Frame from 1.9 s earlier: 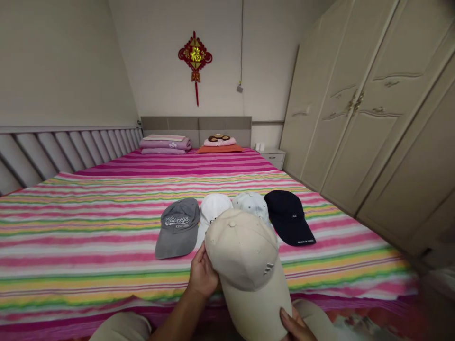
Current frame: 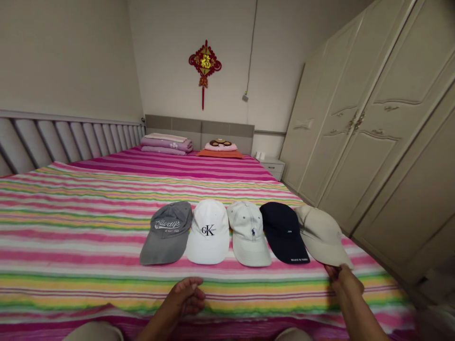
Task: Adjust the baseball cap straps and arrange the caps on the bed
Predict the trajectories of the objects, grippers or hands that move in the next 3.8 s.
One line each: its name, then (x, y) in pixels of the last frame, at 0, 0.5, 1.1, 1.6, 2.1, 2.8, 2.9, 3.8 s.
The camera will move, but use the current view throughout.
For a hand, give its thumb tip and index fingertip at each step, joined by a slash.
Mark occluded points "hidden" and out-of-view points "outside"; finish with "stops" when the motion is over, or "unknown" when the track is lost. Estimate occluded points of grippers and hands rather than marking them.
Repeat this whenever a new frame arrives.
left hand: (198, 282)/(199, 282) (151, 267)/(152, 269) (154, 264)/(151, 265) (154, 265)/(151, 266) (154, 265)/(150, 268) (152, 265)/(151, 268) (154, 265)/(152, 268) (156, 266)/(154, 268)
right hand: (339, 261)/(341, 262) (257, 268)/(256, 274) (246, 255)/(244, 262) (228, 265)/(227, 271) (207, 258)/(204, 262) (231, 259)/(230, 268) (245, 259)/(244, 268) (296, 261)/(300, 268)

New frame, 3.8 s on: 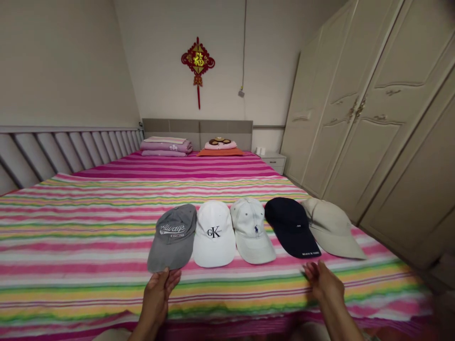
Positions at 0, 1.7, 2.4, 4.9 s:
right hand: (308, 255)/(313, 262) (300, 260)/(300, 262) (289, 258)/(292, 262) unknown

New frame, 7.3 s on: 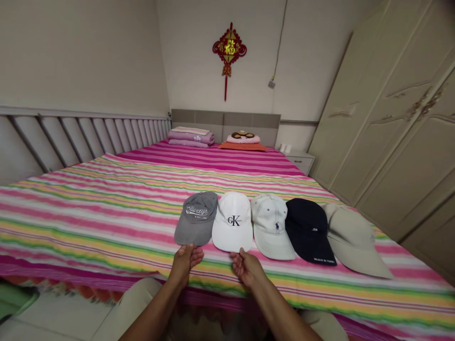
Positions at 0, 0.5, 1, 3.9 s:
right hand: (240, 248)/(235, 252) (256, 253)/(255, 259) (274, 251)/(272, 258) (347, 269)/(354, 265)

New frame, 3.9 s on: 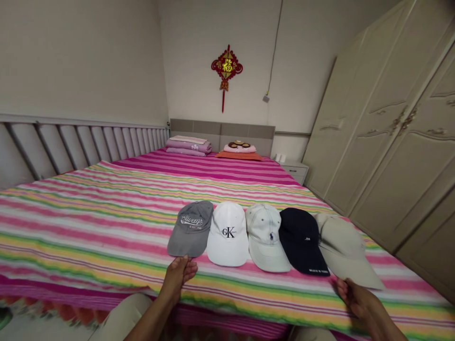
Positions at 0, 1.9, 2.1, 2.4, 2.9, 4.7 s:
gray cap with white lettering: (191, 228) (192, 227) (192, 227) (192, 227) (192, 227) (198, 248)

